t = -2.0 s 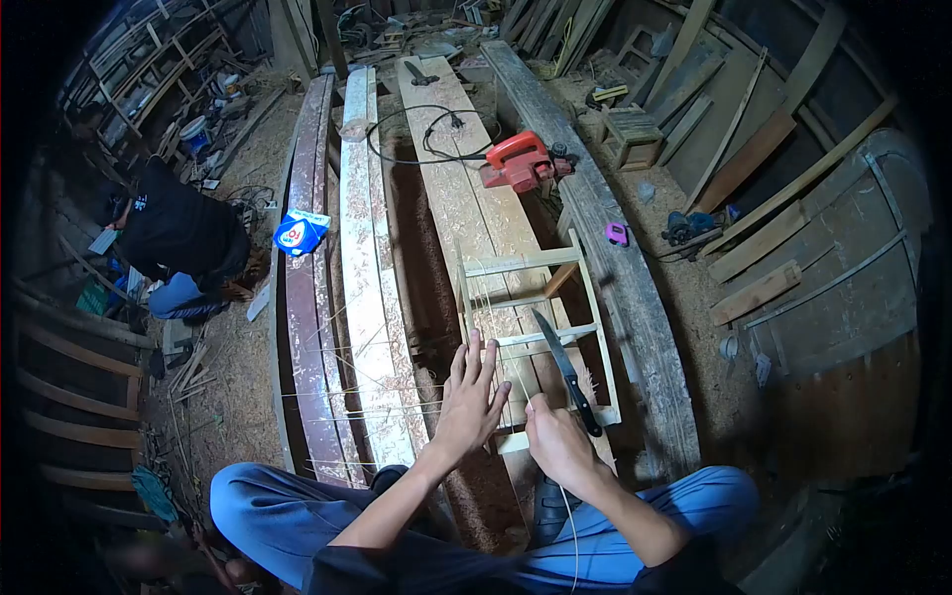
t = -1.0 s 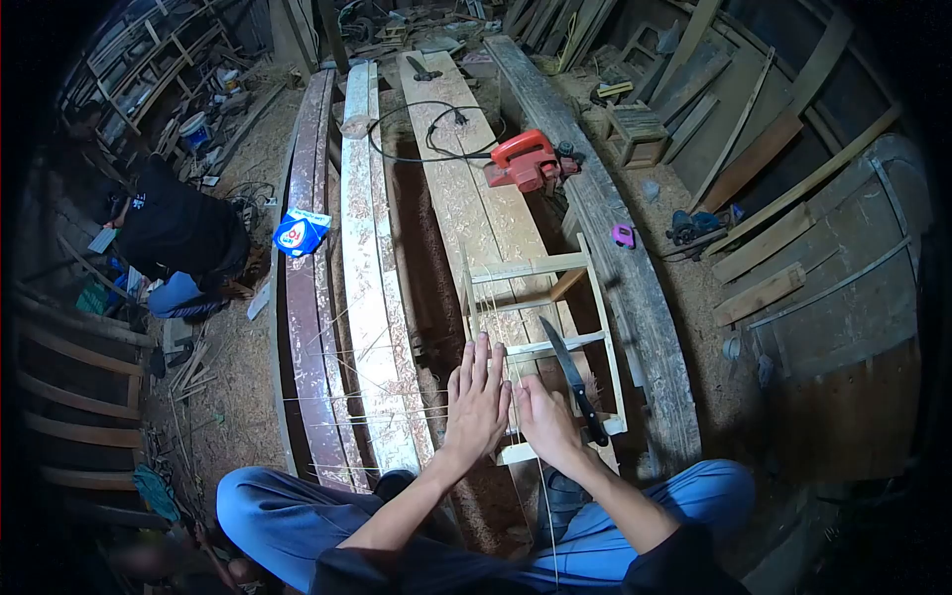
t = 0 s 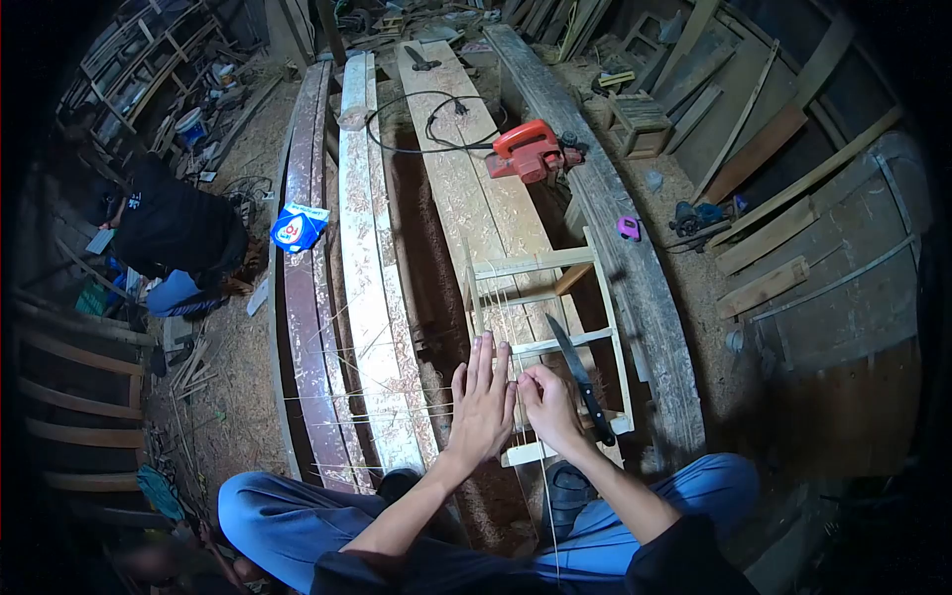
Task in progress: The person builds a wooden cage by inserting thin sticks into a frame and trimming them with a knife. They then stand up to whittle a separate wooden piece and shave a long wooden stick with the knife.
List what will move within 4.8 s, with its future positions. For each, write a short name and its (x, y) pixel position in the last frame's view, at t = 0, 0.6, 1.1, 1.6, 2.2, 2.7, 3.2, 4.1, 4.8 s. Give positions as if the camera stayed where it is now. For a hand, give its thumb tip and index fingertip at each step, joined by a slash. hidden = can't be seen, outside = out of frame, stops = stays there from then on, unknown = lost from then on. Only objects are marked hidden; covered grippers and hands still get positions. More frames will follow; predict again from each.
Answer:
long thin wooden stick: (543, 464) (548, 464) (538, 452) (533, 431) (533, 424) (532, 426) (533, 425) stops
right hand: (522, 371)/(524, 377) (520, 360)/(519, 363) (526, 346)/(532, 352) (510, 315)/(515, 317) (512, 310)/(515, 308) (513, 313)/(514, 309) (512, 311)/(513, 307) (510, 307)/(511, 309) (507, 298)/(509, 308)

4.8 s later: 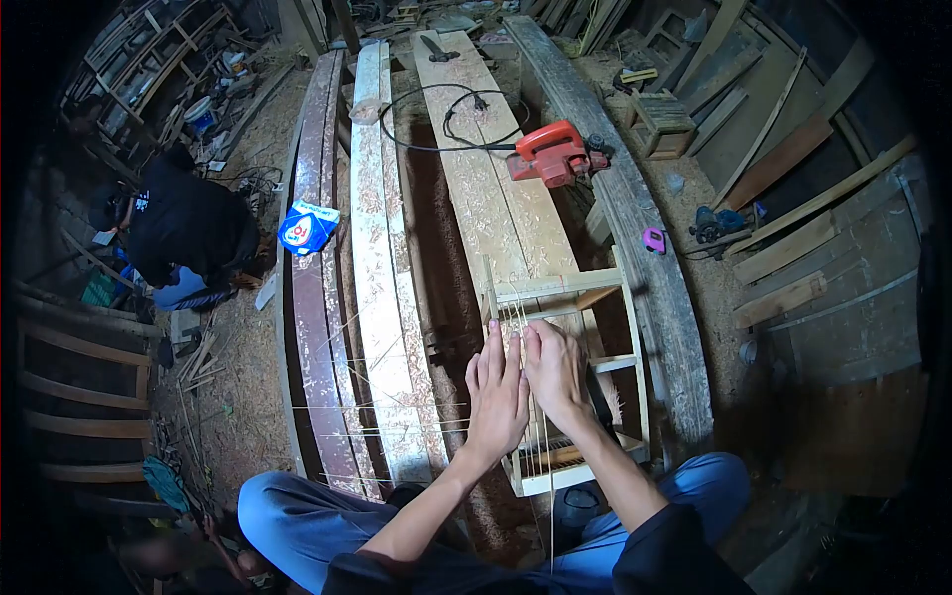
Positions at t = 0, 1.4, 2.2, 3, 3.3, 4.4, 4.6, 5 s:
right hand: (531, 325)/(532, 334) (534, 306)/(536, 306) (544, 309)/(545, 313) (540, 320)/(546, 318) (541, 315)/(550, 310) (549, 323)/(548, 315) (568, 343)/(569, 336) (563, 358)/(566, 348)

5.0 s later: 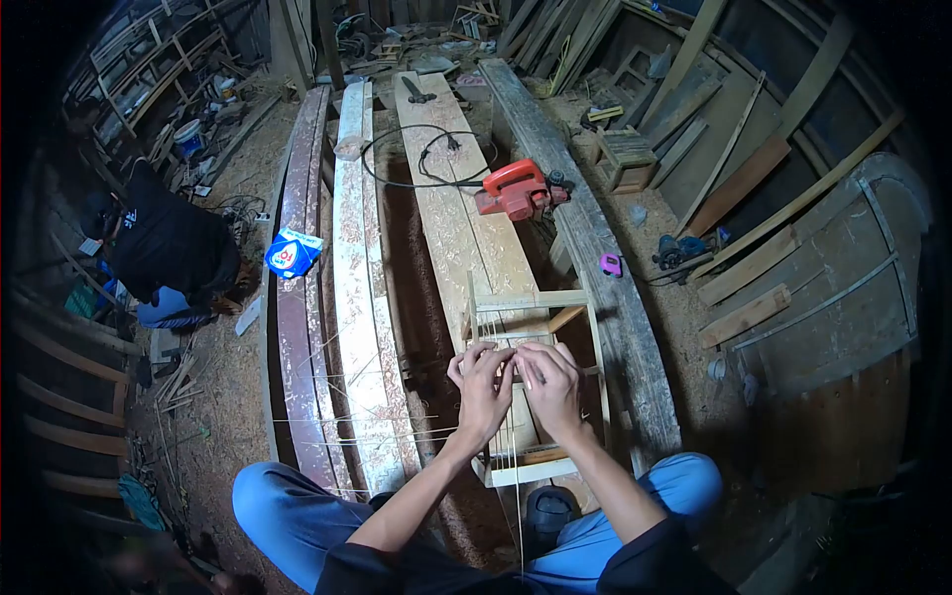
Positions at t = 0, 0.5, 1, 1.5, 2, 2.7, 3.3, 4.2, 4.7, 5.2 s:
black-handled knife: (561, 403) (561, 403) (583, 404) (598, 378) (593, 365) (557, 343) (539, 326) (570, 319) (582, 320) (559, 314)
left hand: (513, 363)/(512, 350) (518, 355)/(517, 336) (502, 347)/(500, 337) (492, 343)/(493, 347) (503, 353)/(503, 358) (513, 358)/(509, 365) (508, 356)/(505, 362) (505, 355)/(504, 362) (512, 359)/(512, 356) (508, 359)/(507, 364)
right hand: (520, 357)/(522, 347) (530, 365)/(528, 344) (558, 414)/(578, 366) (565, 387)/(575, 371) (551, 370)/(561, 355) (531, 359)/(531, 335) (522, 355)/(519, 324) (554, 352)/(554, 324) (547, 354)/(549, 327) (538, 349)/(536, 323)

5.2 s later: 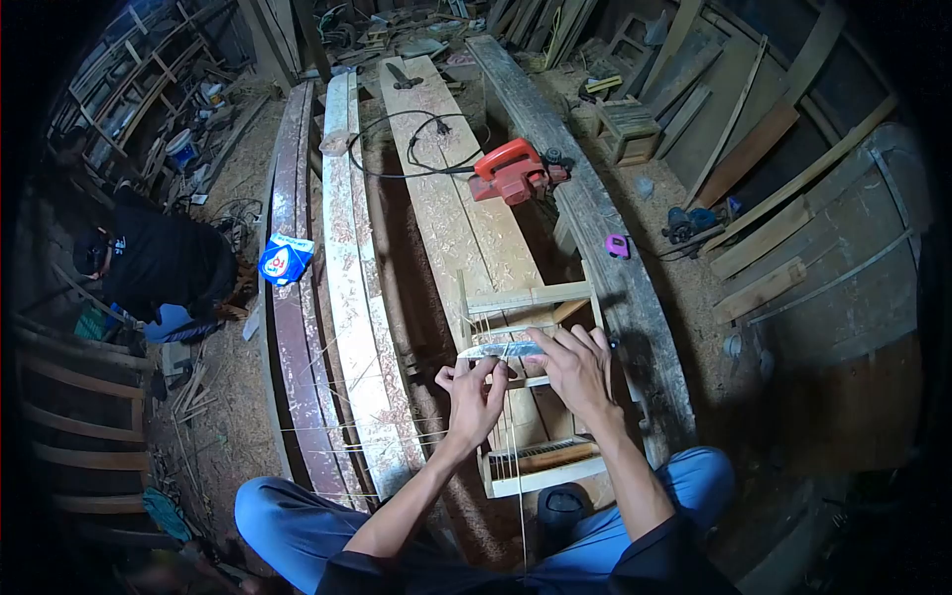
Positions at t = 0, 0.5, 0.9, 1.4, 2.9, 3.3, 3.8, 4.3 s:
black-handled knife: (537, 350) (588, 331) (557, 335) (539, 351) (511, 350) (526, 339) (505, 354) (500, 354)
left hand: (503, 366)/(504, 371) (499, 367)/(498, 369) (483, 366)/(500, 354) (497, 366)/(486, 323) (505, 359)/(507, 351) (503, 356)/(502, 350) stops
right hand: (536, 353)/(532, 326) (596, 343)/(601, 321) (561, 347)/(566, 331) (535, 361)/(545, 330) (511, 351)/(526, 343) (532, 340)/(542, 339) (507, 354)/(520, 348) (506, 355)/(517, 351)

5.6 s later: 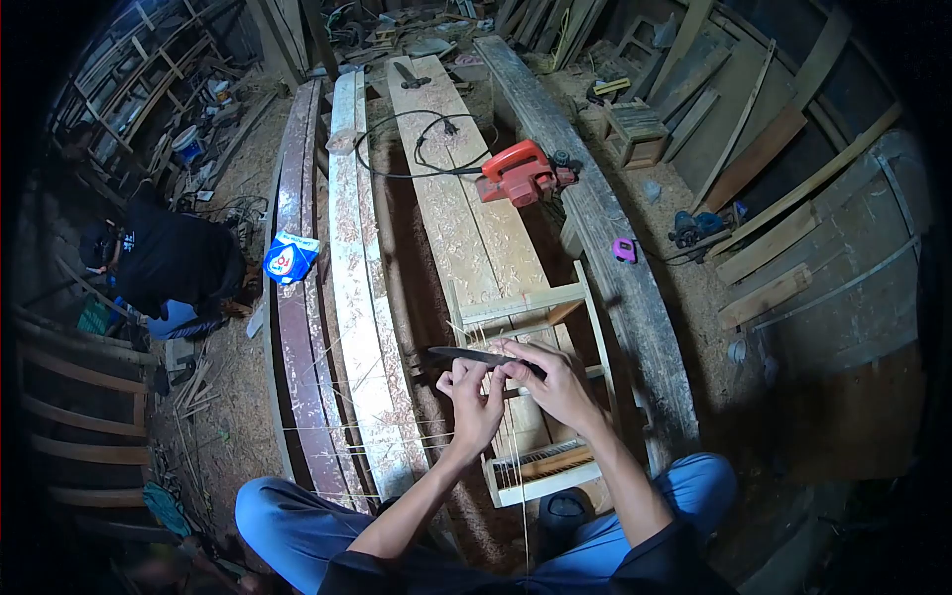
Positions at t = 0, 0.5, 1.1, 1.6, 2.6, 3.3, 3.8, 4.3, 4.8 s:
black-handled knife: (503, 361) (505, 360) (537, 360) (509, 372) (502, 360) (575, 339) (499, 360) (506, 360) (534, 363)
right hand: (505, 364)/(501, 338) (513, 364)/(505, 348) (539, 363)/(545, 331) (515, 373)/(527, 339) (512, 365)/(506, 349) (580, 347)/(593, 319) (504, 363)/(508, 338) (518, 365)/(512, 354) (543, 371)/(549, 353)

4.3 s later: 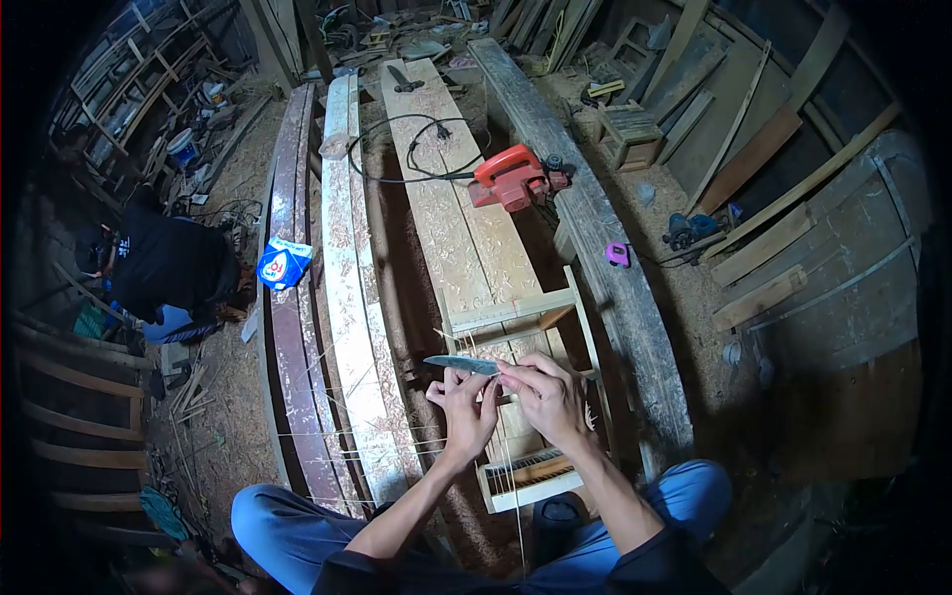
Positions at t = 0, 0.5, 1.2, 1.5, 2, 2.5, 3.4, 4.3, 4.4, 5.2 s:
black-handled knife: (497, 369) (525, 371) (539, 399) (543, 409) hidden hidden hidden hidden hidden hidden
long thin wooden stick: (512, 470) (515, 468) (511, 465) (516, 476) (516, 487) (516, 470) (509, 455) stops
left hand: (495, 381)/(499, 370) (492, 371)/(484, 354) (487, 370)/(480, 350) (499, 385)/(498, 351) (478, 385)/(459, 348) (476, 383)/(454, 343) (476, 389)/(460, 339) (481, 392)/(465, 339) unknown
right hand: (509, 374)/(503, 363) (534, 379)/(540, 361) (536, 414)/(547, 394) (535, 422)/(549, 396) (508, 393)/(514, 374) (487, 370)/(491, 361) (487, 346)/(489, 348) (479, 332)/(482, 337) unknown

